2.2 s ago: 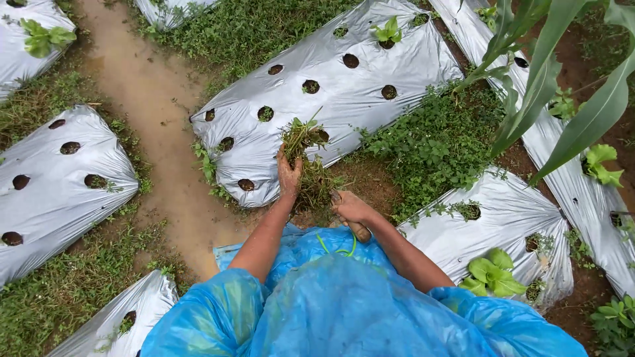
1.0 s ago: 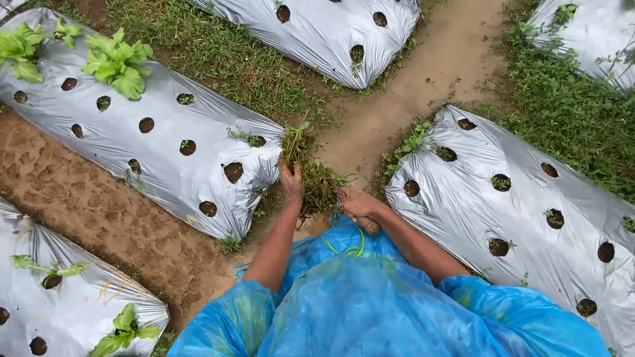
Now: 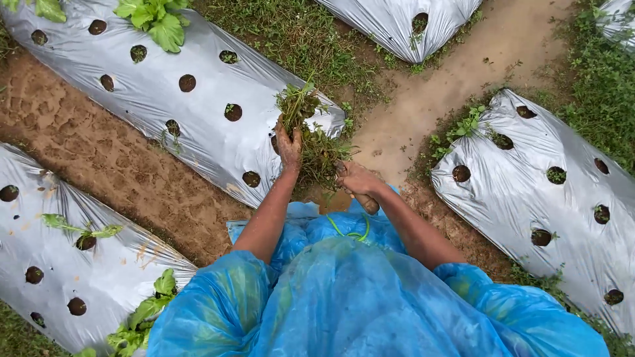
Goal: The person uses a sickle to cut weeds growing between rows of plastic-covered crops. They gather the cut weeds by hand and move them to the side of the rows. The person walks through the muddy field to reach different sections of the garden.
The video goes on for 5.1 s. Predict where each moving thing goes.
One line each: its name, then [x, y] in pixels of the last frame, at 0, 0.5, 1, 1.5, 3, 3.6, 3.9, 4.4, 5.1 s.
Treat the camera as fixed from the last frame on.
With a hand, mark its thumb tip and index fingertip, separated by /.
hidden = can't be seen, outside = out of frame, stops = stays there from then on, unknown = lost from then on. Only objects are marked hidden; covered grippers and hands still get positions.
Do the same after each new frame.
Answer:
curved sickle with wooden handle: [339, 170] [312, 216] [273, 286] [188, 265] outside outside outside outside outside
bundle of cut weeds: [312, 141] [297, 178] [266, 242] [169, 230] outside outside outside outside outside
left hand: [297, 128]/[282, 113] [284, 160]/[275, 142] [253, 226]/[248, 206] [149, 220]/[137, 205] outside outside outside outside outside
right hand: [341, 180]/[337, 178] [307, 229]/[308, 225] [261, 301]/[268, 287] [185, 278]/[187, 270] outside outside outside outside outside

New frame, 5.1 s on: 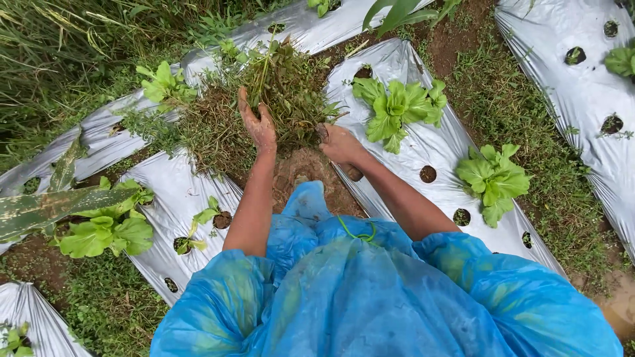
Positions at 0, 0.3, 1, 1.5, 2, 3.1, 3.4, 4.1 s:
curved sickle with wooden handle: [320, 130] [295, 92] [336, 133] [329, 111] [322, 110] [311, 107] [305, 104] [275, 123]
bundle of cut weeds: [284, 97] [253, 84] [253, 84] hidden hidden hidden hidden hidden
left hand: [261, 100]/[240, 84] [223, 114]/[213, 106] [237, 93]/[241, 100] [296, 87]/[299, 96] [298, 95]/[291, 98] [304, 107]/[324, 71] [297, 108]/[315, 70] [263, 123]/[257, 81]
right hand: [319, 148]/[322, 142] [299, 122]/[308, 117] [342, 160]/[349, 159] [322, 147]/[331, 135] [319, 142]/[329, 131] [308, 146]/[315, 130] [305, 145]/[313, 128] [287, 162]/[289, 142]

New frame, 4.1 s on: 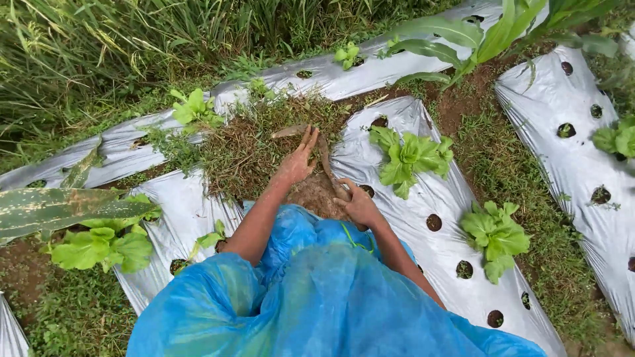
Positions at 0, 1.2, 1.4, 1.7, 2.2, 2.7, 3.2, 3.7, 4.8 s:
curved sickle with wooden handle: [326, 165] [343, 163] [349, 160] [369, 152] [349, 150] [352, 147] [358, 152] [347, 157] [348, 156]
left hand: [313, 163]/[317, 126] [322, 154]/[326, 116] [320, 152]/[321, 116] [309, 138]/[308, 105] [336, 140]/[342, 107] [321, 138]/[327, 101] [311, 138]/[317, 123] [311, 139]/[314, 117] [303, 149]/[315, 124]
right hand: [334, 202]/[337, 183] [344, 199]/[352, 181] [348, 199]/[356, 181] [359, 193]/[370, 174] [347, 197]/[358, 174] [347, 196]/[358, 174] [352, 196]/[354, 184] [348, 201]/[344, 191] [346, 194]/[351, 184]

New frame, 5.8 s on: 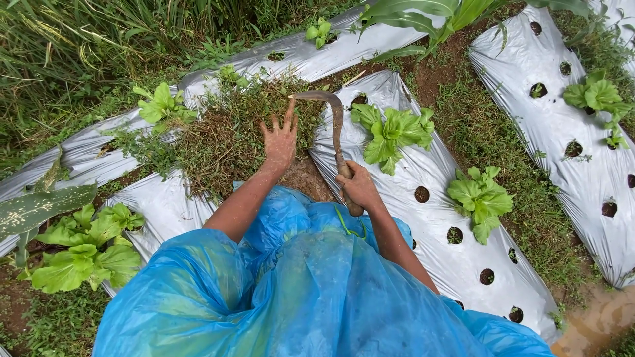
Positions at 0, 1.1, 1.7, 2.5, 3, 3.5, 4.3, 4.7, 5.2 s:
curved sickle with wooden handle: [336, 139] [340, 135] [330, 139] [329, 142] [334, 139] [341, 146] [334, 149] [334, 152] [357, 146]
left hand: [288, 141]/[296, 117] [287, 114]/[279, 87] [257, 88]/[279, 81] [312, 139]/[314, 118] [307, 123]/[311, 100] [308, 115]/[317, 97] [298, 97]/[311, 81] [288, 91]/[298, 74] [293, 86]/[285, 97]
right hand: [337, 178]/[337, 167] [343, 177]/[354, 157] [339, 182]/[348, 160] [345, 179]/[351, 161] [353, 179]/[357, 161] [360, 185]/[365, 167] [360, 188]/[364, 171] [353, 191]/[359, 173] [365, 188]/[368, 182]

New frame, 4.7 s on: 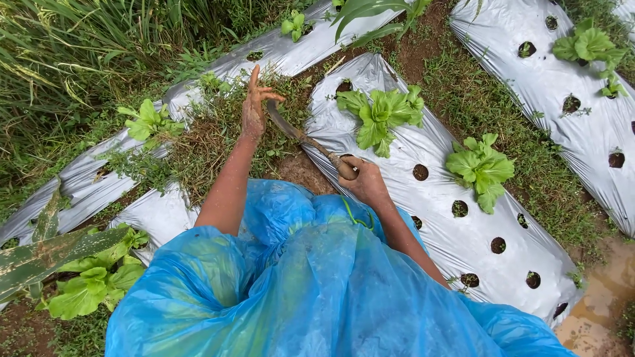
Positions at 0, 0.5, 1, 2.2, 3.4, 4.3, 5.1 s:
curved sickle with wooden handle: [313, 143] [335, 134] [313, 147] [309, 147] [319, 131] [319, 138] [332, 136]
left hand: [256, 89]/[263, 70] [263, 83]/[259, 96] [275, 89]/[272, 109] [258, 89]/[256, 107] [231, 83]/[257, 86] [196, 80]/[230, 57] [290, 103]/[289, 101]
right hand: [337, 180]/[341, 161] [349, 174]/[352, 169] [349, 168]/[353, 160] [347, 169]/[349, 160] [333, 167]/[338, 162] [334, 172]/[342, 172] [336, 171]/[344, 172]

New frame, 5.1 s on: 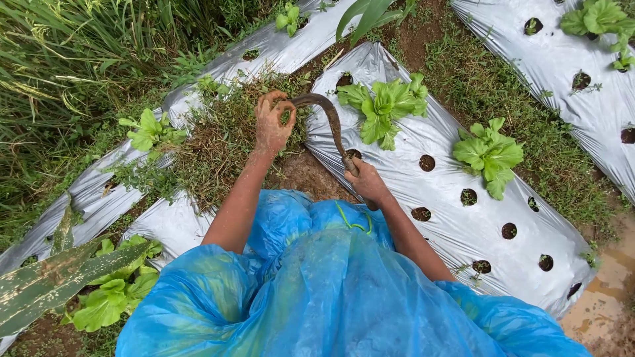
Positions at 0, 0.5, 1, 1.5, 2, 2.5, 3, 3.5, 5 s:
curved sickle with wooden handle: [337, 138] [351, 146] [373, 152] [380, 177] [433, 209] [451, 230] [474, 257] [446, 245] outside
left hand: [293, 109]/[291, 107] [339, 113]/[336, 108] [364, 119]/[364, 114] [383, 147]/[381, 145] [428, 174]/[425, 175] [447, 191]/[444, 192] [454, 201]/[451, 201] [455, 205]/[451, 203] [475, 249]/[477, 241]
right hand: [343, 173]/[352, 174] [350, 179]/[359, 185] [366, 179]/[370, 179] [382, 204]/[362, 200] [425, 223]/[415, 229] [444, 251]/[429, 240] [467, 272]/[450, 269] [441, 265]/[431, 254] outside/[408, 352]

